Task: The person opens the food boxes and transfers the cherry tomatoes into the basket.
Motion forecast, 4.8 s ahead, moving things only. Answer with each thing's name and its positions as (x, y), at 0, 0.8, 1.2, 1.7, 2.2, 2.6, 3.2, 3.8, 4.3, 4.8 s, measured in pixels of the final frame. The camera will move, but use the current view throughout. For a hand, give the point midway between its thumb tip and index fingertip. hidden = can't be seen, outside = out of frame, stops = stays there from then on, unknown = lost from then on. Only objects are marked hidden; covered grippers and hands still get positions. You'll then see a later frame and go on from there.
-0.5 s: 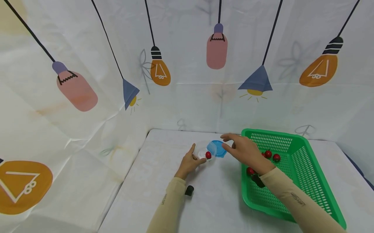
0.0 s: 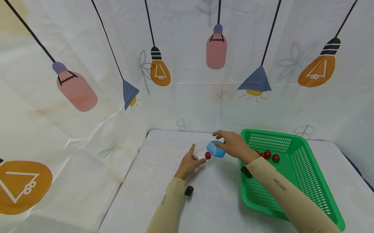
red cherry tomato: (208, 155) (208, 155) (207, 155) hidden hidden hidden hidden (205, 151) (208, 148) (224, 142)
right hand: (215, 140) (207, 152) (206, 156) (207, 159) (206, 160) (206, 161) (205, 161) (203, 157) (208, 151) (224, 144)

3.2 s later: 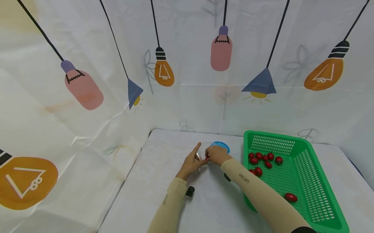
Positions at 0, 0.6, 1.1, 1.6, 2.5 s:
red cherry tomato: hidden (207, 152) (211, 148) (227, 142) (270, 157)
right hand: (207, 161) (206, 157) (210, 151) (227, 145) (271, 160)

